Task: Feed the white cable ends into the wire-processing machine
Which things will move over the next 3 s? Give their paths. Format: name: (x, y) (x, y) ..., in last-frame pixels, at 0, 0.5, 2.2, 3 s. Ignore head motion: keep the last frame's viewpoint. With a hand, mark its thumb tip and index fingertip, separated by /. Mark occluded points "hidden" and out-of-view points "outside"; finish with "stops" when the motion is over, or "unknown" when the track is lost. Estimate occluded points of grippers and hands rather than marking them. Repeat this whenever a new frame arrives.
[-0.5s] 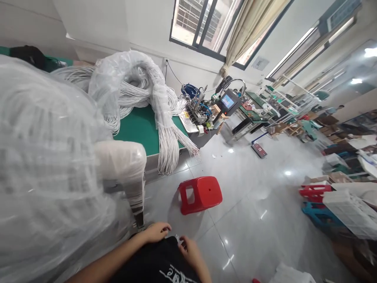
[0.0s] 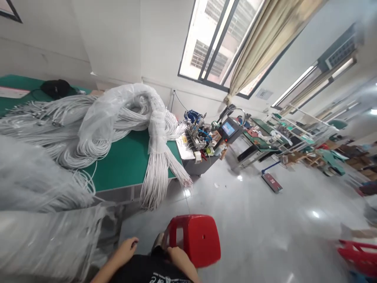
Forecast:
white cable bundle in plastic sleeve: (150, 101) (149, 103) (139, 103) (140, 103)
left hand: (135, 246)/(140, 244) (150, 187)/(146, 184) unknown
right hand: (165, 266)/(162, 262) (173, 211)/(170, 213) (145, 95)/(147, 95) (173, 156)/(174, 156)

